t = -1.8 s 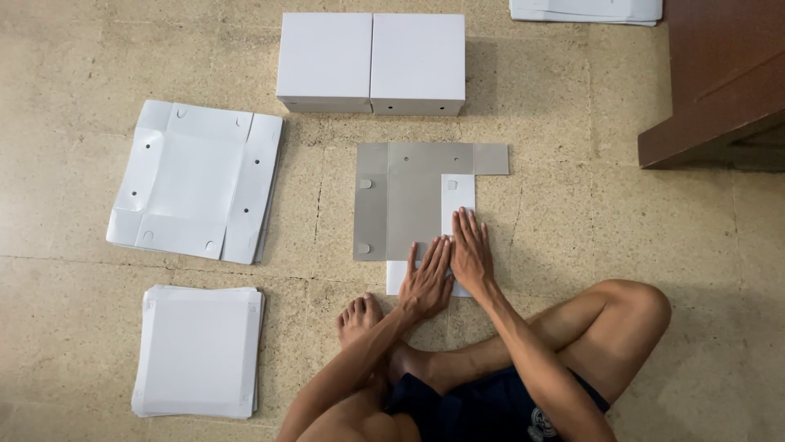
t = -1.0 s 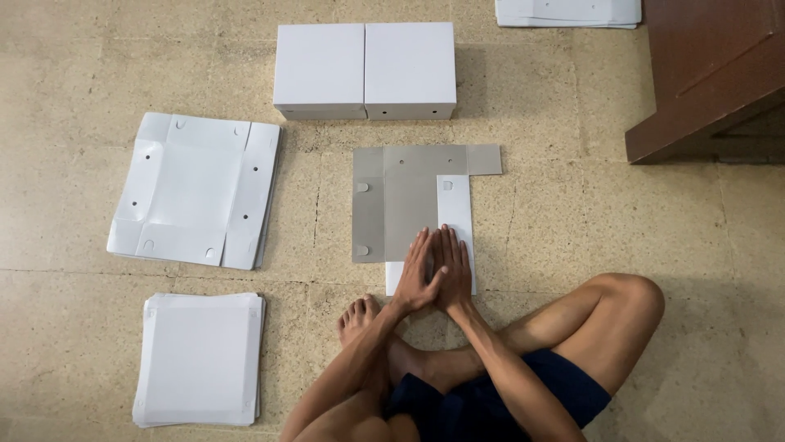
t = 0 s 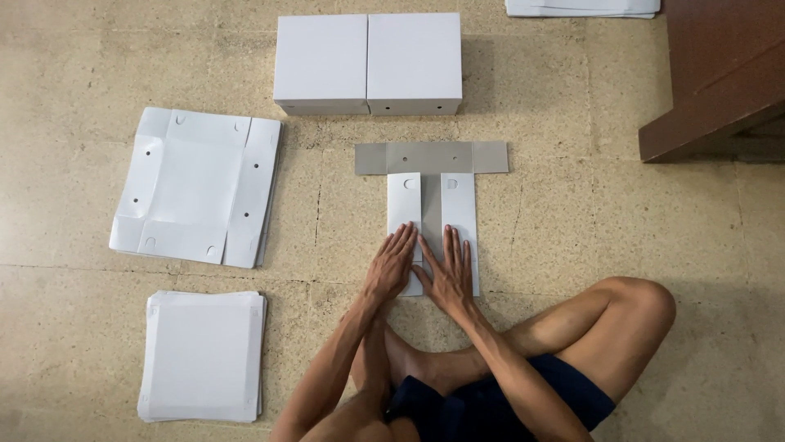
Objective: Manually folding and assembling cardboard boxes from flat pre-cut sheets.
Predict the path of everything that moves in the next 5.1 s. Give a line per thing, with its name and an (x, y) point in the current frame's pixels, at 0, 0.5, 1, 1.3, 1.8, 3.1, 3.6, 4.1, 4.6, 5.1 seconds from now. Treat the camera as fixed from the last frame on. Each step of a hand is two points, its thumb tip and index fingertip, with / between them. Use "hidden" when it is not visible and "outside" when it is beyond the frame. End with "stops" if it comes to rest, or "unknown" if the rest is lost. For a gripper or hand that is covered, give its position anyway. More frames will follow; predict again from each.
left hand: (410, 254)/(417, 228) (413, 219)/(405, 190) (412, 208)/(403, 180) (408, 224)/(400, 196) (391, 257)/(393, 230) (385, 213)/(393, 182) (384, 222)/(390, 191) (388, 260)/(390, 231) (391, 246)/(395, 216) (430, 238)/(419, 210)
right hand: (415, 266)/(422, 235) (416, 264)/(418, 239) (415, 265)/(417, 240) (414, 265)/(416, 240) (414, 267)/(415, 241) (411, 265)/(413, 238) (412, 269)/(413, 243) (414, 279)/(414, 253) (412, 277)/(414, 252) (413, 277)/(430, 262)

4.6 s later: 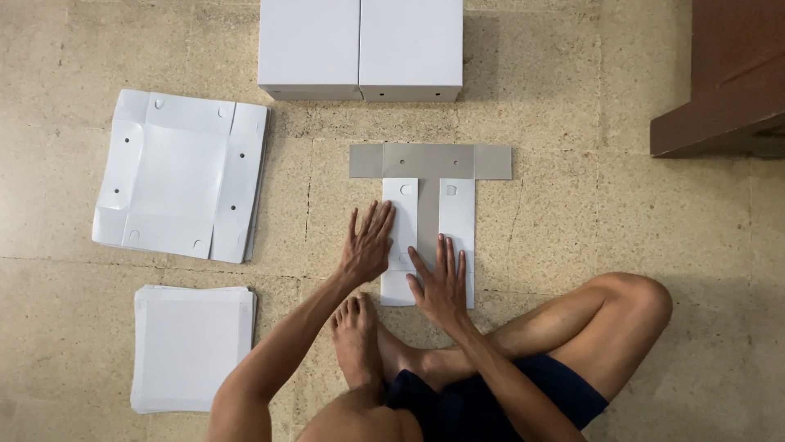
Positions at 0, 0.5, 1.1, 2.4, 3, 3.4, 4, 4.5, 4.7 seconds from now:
left hand: (387, 240)/(392, 209) (428, 234)/(418, 203) (443, 266)/(449, 232) (448, 269)/(448, 231) (449, 269)/(449, 231) (449, 268)/(448, 231) (449, 268)/(448, 229) (452, 272)/(432, 235) (453, 274)/(434, 231)
right hand: (408, 274)/(411, 248) (409, 275)/(428, 260) (445, 263)/(454, 247) (437, 178)/(463, 160) (438, 181)/(462, 168) (437, 195)/(462, 182) (441, 175)/(463, 152) (424, 204)/(446, 175) (413, 209)/(429, 178)

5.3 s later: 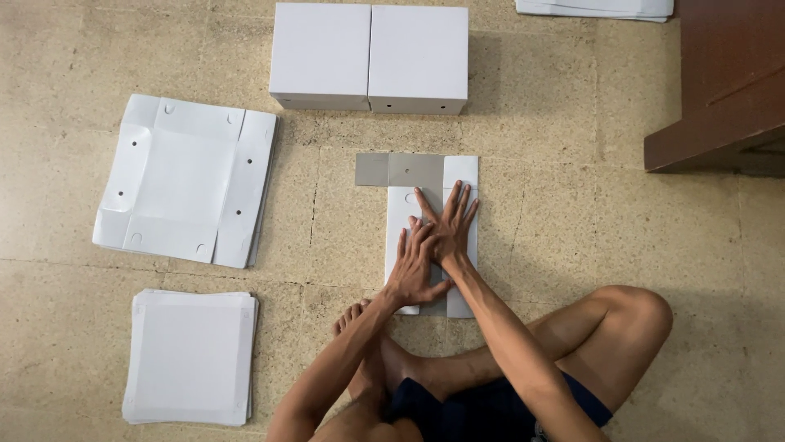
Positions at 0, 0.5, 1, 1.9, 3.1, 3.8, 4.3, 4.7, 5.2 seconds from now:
left hand: (455, 283)/(440, 234) (385, 184)/(357, 168) (414, 186)/(407, 179) (394, 178)/(401, 161) (398, 204)/(398, 183) (407, 211)/(399, 182) (413, 206)/(399, 182) (427, 200)/(403, 166) (407, 194)/(404, 166)
right hand: (410, 220)/(417, 189) (411, 215)/(417, 187) (411, 213)/(420, 187) (412, 214)/(421, 186) (411, 213)/(421, 184) (411, 213)/(426, 182) (420, 208)/(442, 177) (437, 203)/(467, 170) (472, 201)/(477, 168)

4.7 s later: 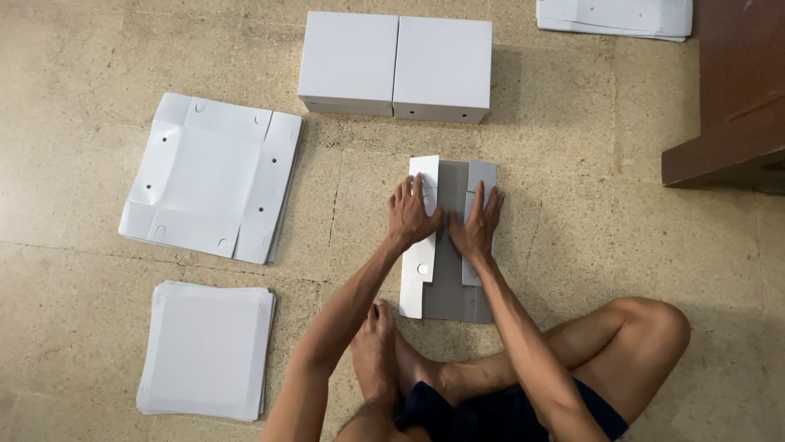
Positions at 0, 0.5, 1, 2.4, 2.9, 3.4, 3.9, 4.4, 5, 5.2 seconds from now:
left hand: (441, 209)/(418, 176) (420, 203)/(419, 177) (421, 185)/(419, 141) (411, 206)/(408, 172) (409, 210)/(415, 176) (412, 206)/(422, 184) (417, 204)/(421, 188) (417, 203)/(420, 187) (416, 195)/(419, 188) (415, 196)/(419, 188)
right hand: (450, 213)/(480, 181) (484, 212)/(490, 181) (491, 198)/(501, 183) (489, 197)/(497, 175) (500, 213)/(494, 175) (484, 204)/(485, 187) stops

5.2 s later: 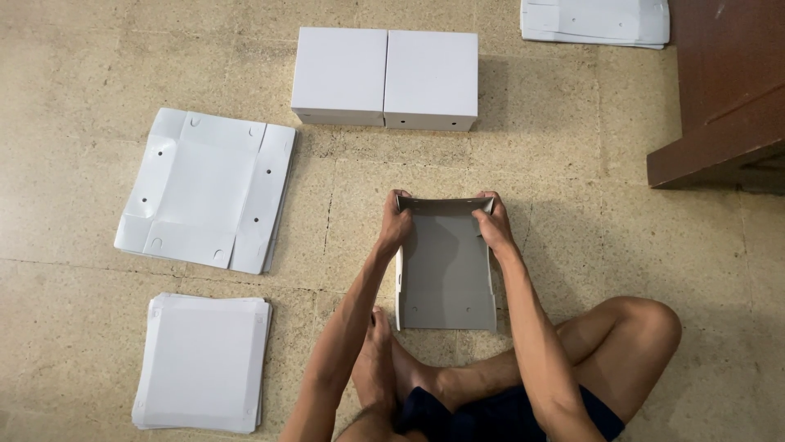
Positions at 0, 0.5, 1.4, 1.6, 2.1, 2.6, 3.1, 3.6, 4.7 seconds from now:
left hand: (410, 208)/(413, 200) (410, 213)/(413, 199) (410, 214)/(413, 199) (408, 215)/(416, 198) (401, 219)/(392, 194) (399, 217)/(398, 183) (396, 208)/(399, 185) (395, 210)/(397, 189) (394, 211)/(393, 195)
right hand: (473, 210)/(475, 201) (473, 210)/(474, 200) (473, 211)/(473, 200) (481, 214)/(473, 195) (487, 217)/(490, 202) (485, 219)/(483, 189) stops

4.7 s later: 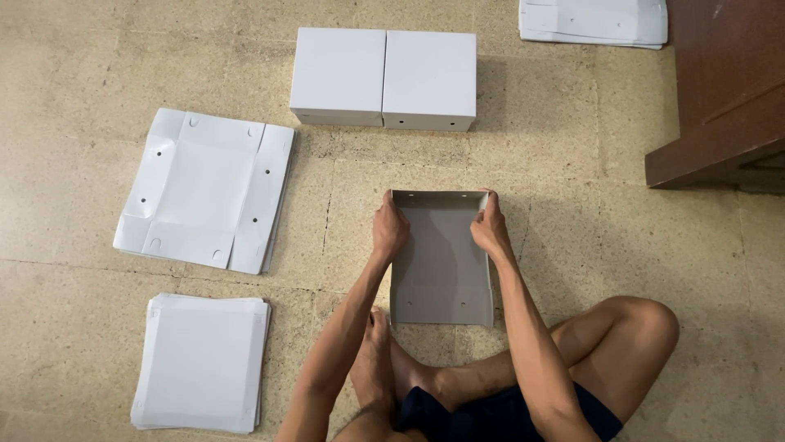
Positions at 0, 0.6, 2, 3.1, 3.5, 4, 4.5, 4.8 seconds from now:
left hand: (395, 211)/(394, 194) (393, 214)/(393, 214) (415, 215)/(416, 186) (486, 209)/(477, 203) (486, 213)/(479, 201) (488, 219)/(480, 201) (483, 220)/(483, 202) (479, 219)/(482, 200)
right hand: (482, 214)/(480, 193) (483, 216)/(481, 194) (477, 211)/(473, 187) (489, 191)/(480, 179) (485, 198)/(484, 189) (490, 200)/(485, 195) (497, 201)/(491, 209) (494, 201)/(487, 209)

